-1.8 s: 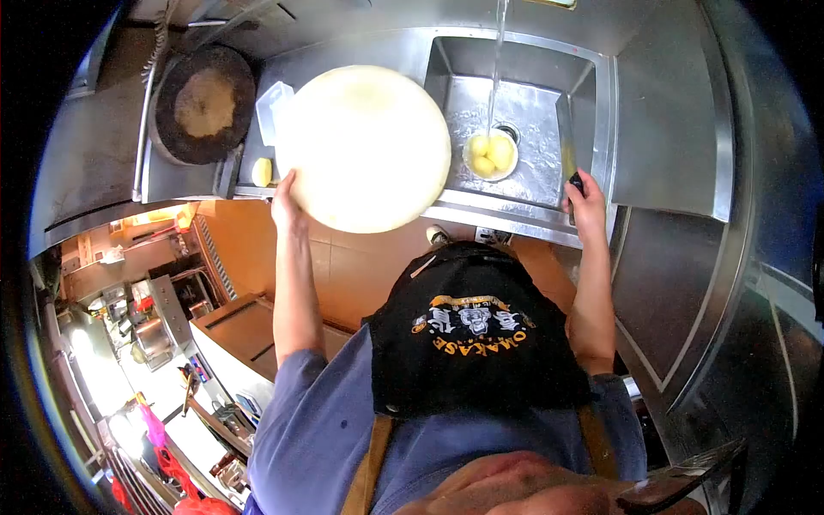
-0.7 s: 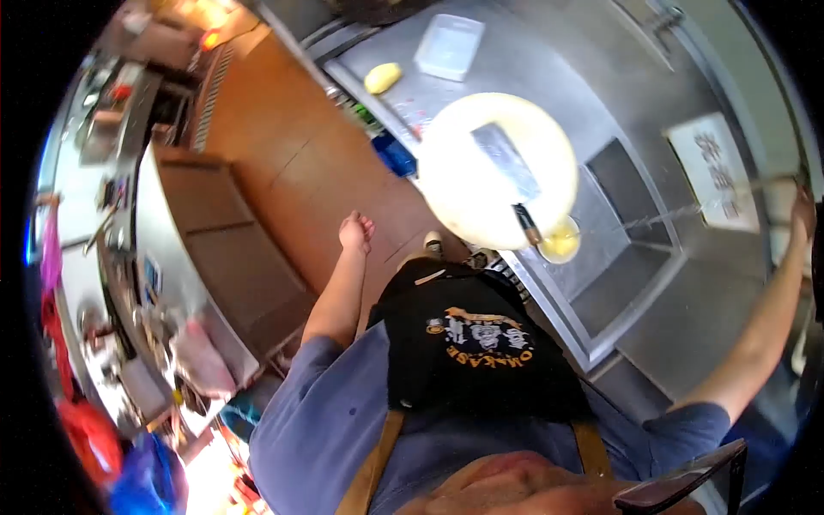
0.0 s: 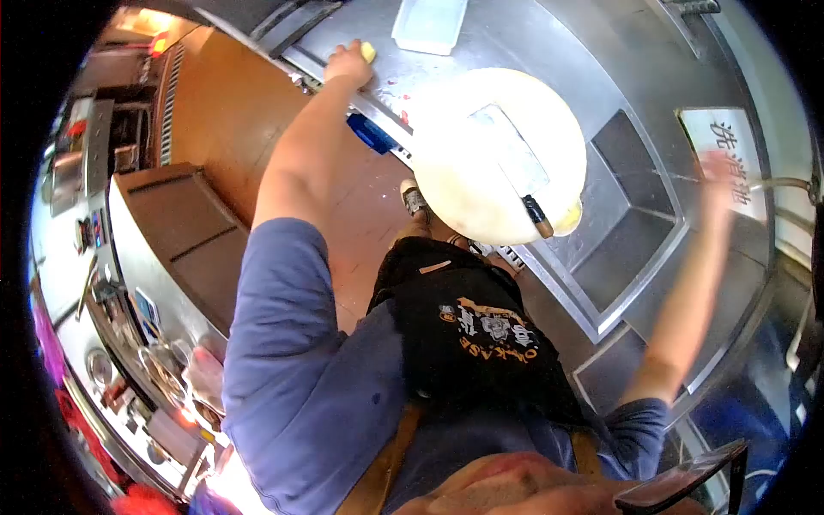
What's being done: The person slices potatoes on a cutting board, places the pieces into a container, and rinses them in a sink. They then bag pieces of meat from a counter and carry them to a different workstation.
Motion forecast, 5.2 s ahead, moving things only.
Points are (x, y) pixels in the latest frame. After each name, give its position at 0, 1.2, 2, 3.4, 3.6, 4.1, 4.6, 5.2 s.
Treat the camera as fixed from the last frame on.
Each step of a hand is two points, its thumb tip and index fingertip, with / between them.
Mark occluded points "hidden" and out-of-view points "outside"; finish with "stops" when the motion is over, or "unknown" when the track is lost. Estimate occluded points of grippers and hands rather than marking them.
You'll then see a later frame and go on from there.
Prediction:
steel cleaver with dark handle: (512, 154) (562, 175) (494, 150) (515, 145) (508, 144) (498, 134) (551, 164) (484, 144)
peeled yellow potato: (364, 53) (476, 177) (455, 170) (493, 172) (501, 171) (505, 174) (495, 170) (469, 183)
left hand: (366, 66)/(357, 45) (490, 190)/(489, 164) (465, 163)/(461, 153) (501, 176)/(499, 163) (503, 176)/(509, 169) (498, 175)/(507, 166) (484, 178)/(506, 163) (474, 185)/(477, 168)
right hand: (705, 162)/(705, 159) (570, 233)/(575, 223) (520, 206)/(525, 198) (539, 202)/(545, 196) (531, 205)/(537, 199) (516, 189)/(521, 182) (556, 217)/(559, 212) (504, 202)/(511, 193)

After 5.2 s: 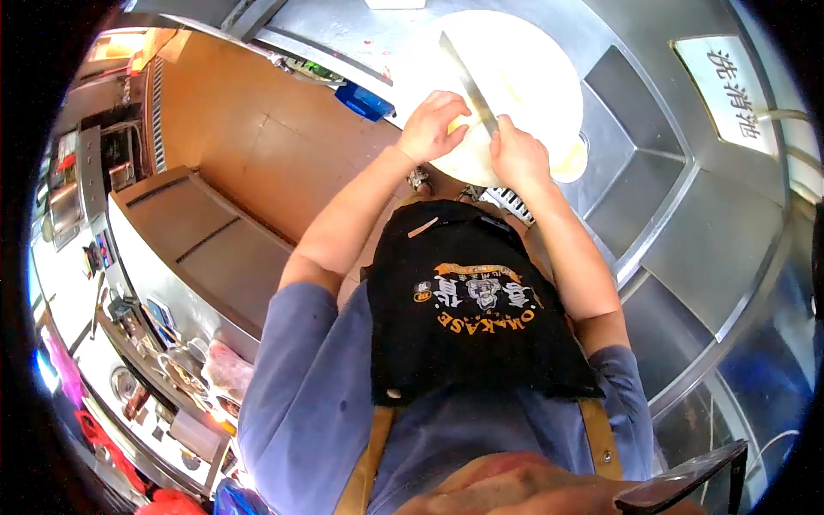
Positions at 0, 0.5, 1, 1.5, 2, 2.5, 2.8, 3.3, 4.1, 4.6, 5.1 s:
steel cleaver with dark handle: (470, 85) (461, 77) (448, 104) (519, 181) (442, 38) (594, 160) (563, 136) (500, 95) (470, 83) (525, 99) (490, 79)
peeled yellow potato: (458, 124) (456, 121) (454, 125) (485, 105) outside hidden hidden hidden hidden hidden hidden
peeled potato half: (511, 88) (511, 88) (511, 88) (515, 87) (519, 86) (523, 86) (487, 103) (463, 111) (478, 125) stops
left hand: (464, 125)/(464, 107) (457, 130)/(459, 116) (450, 132)/(452, 124) (484, 118)/(491, 101) outside (515, 95)/(537, 84) (506, 122)/(510, 105) (476, 121)/(474, 106) (473, 123)/(480, 114) (490, 142)/(490, 112) (471, 138)/(473, 121)
right hand: (498, 139)/(505, 129) (487, 130)/(492, 124) (472, 143)/(475, 136) (516, 212)/(513, 215) (450, 80)/(452, 87) (577, 192)/(577, 193) (560, 177)/(557, 174) (530, 142)/(535, 136) (504, 127)/(505, 123) (535, 146)/(540, 141) (503, 133)/(509, 128)

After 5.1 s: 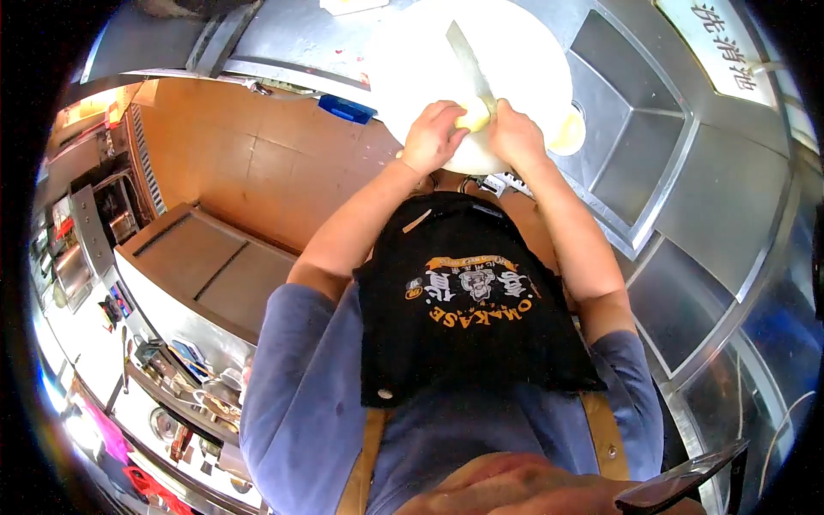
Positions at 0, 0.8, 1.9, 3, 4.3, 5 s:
steel cleaver with dark handle: (472, 68) (535, 155) (658, 199) (659, 195) (496, 97) (483, 75)
peeled yellow potato: hidden hidden (591, 135) (626, 111) (485, 105) (488, 101)
peeled potato half: (472, 116) (489, 112) hidden hidden hidden hidden
left hand: (465, 133)/(464, 115) (496, 122)/(497, 94) (607, 123)/(606, 114) (626, 88)/(634, 97) (480, 107)/(484, 98) (483, 108)/(488, 94)
right hand: (497, 122)/(502, 115) (531, 186)/(529, 187) (642, 222)/(641, 223) (643, 220)/(639, 216) (518, 172)/(521, 162) (499, 136)/(502, 131)

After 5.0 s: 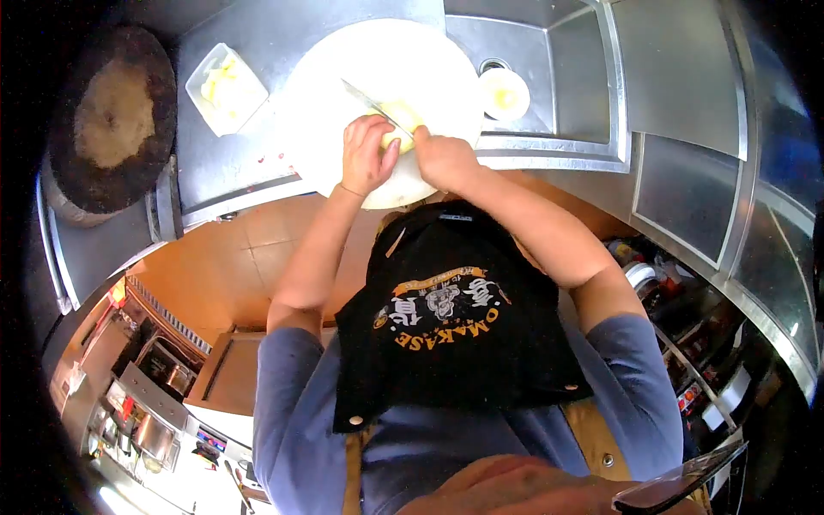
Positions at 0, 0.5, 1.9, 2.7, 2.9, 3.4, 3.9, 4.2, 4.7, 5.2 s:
steel cleaver with dark handle: (380, 109) (430, 116) (400, 115) (450, 76) (429, 105) (360, 120) (359, 117) (356, 135) (442, 128) (363, 142)
peeled yellow potato: (397, 131) (428, 122) (416, 141) (417, 138) (400, 146) (387, 152) (384, 155) (383, 159) (391, 141) (336, 120)
left hand: (397, 140)/(392, 126) (429, 121)/(429, 109) (411, 144)/(410, 136) (401, 147)/(423, 122) (396, 165)/(392, 133) (397, 175)/(377, 161) (392, 173)/(376, 162) (390, 168)/(385, 160) (392, 160)/(382, 148) (347, 116)/(324, 103)
right hand: (427, 152)/(428, 145) (446, 131)/(439, 125) (450, 168)/(454, 149) (481, 124)/(485, 112) (470, 148)/(471, 132) (418, 157)/(418, 141) (412, 153)/(415, 139) (417, 167)/(416, 154) (463, 164)/(462, 152) (388, 167)/(388, 169)

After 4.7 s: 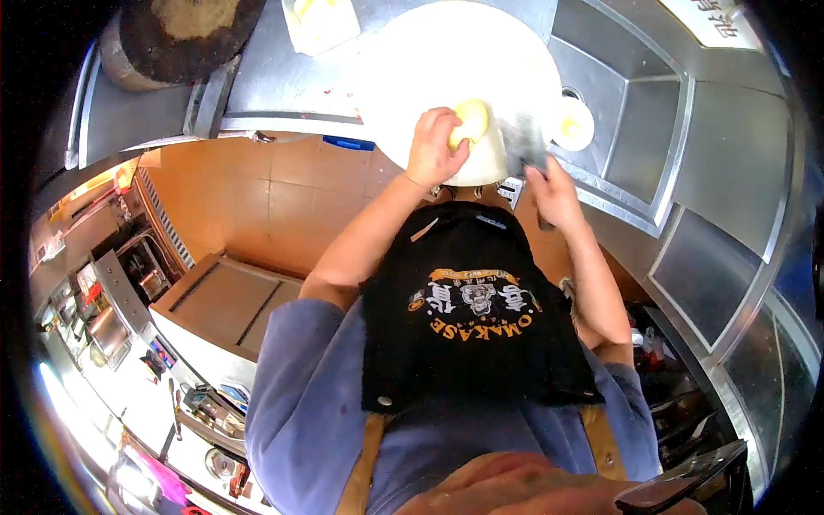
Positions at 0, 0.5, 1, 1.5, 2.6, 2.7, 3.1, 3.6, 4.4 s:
steel cleaver with dark handle: (521, 129) (444, 112) (597, 96) (566, 105) (435, 109) (429, 107) (497, 80) (469, 95) (454, 108)
peeled yellow potato: (470, 121) (429, 79) hidden hidden hidden hidden hidden hidden hidden
peeled potato half: (516, 69) (517, 69) (519, 69) (473, 107) (466, 126) (462, 122) (463, 122) (472, 127) (470, 128)
left hand: (464, 140)/(460, 124) (441, 80)/(424, 59) (508, 76)/(515, 53) (473, 124)/(481, 100) (456, 135)/(455, 128) (455, 134)/(454, 127) (450, 139)/(457, 109) (468, 145)/(460, 125) (464, 143)/(465, 132)
right hand: (529, 169)/(530, 159) (459, 144)/(456, 146) (589, 141)/(587, 135) (575, 146)/(570, 146) (489, 131)/(497, 124) (490, 128)/(486, 121) (530, 121)/(534, 115) (512, 139)/(516, 129) (498, 154)/(504, 143)

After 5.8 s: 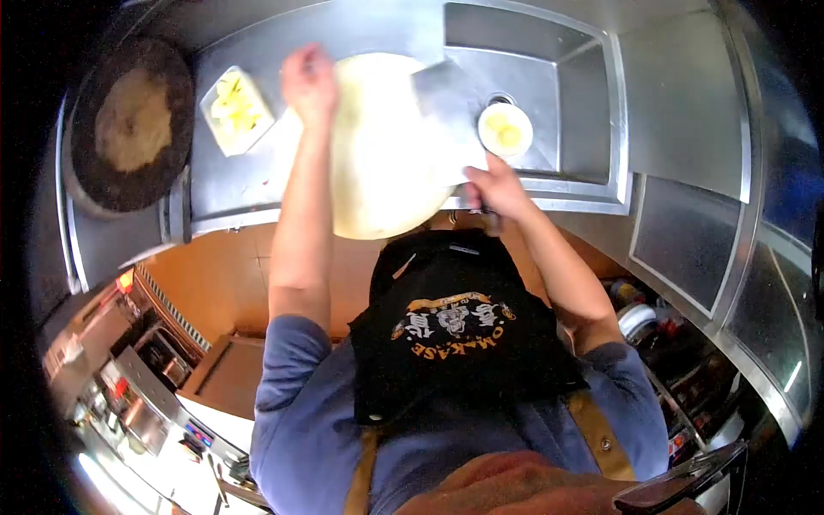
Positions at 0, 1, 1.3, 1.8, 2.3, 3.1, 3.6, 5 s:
steel cleaver with dark handle: (449, 118) (605, 167) (589, 138) (407, 148) (377, 184) (379, 143) (386, 169) (388, 196)
peeled yellow potato: (509, 135) (521, 131) (538, 104) (358, 196) (350, 201) (356, 173) (357, 176) (344, 206)
left hand: (323, 55)/(317, 50) (524, 140)/(510, 133) (504, 84)/(525, 96) (382, 192)/(381, 175) (368, 189)/(364, 181) (384, 167)/(368, 150) (370, 176)/(369, 169) (363, 194)/(362, 187)
right hand: (466, 169)/(460, 165) (601, 199)/(597, 196) (585, 174)/(583, 174) (448, 182)/(451, 173) (429, 212)/(431, 202) (429, 173)/(430, 160) (436, 201)/(437, 188) (429, 236)/(432, 223)

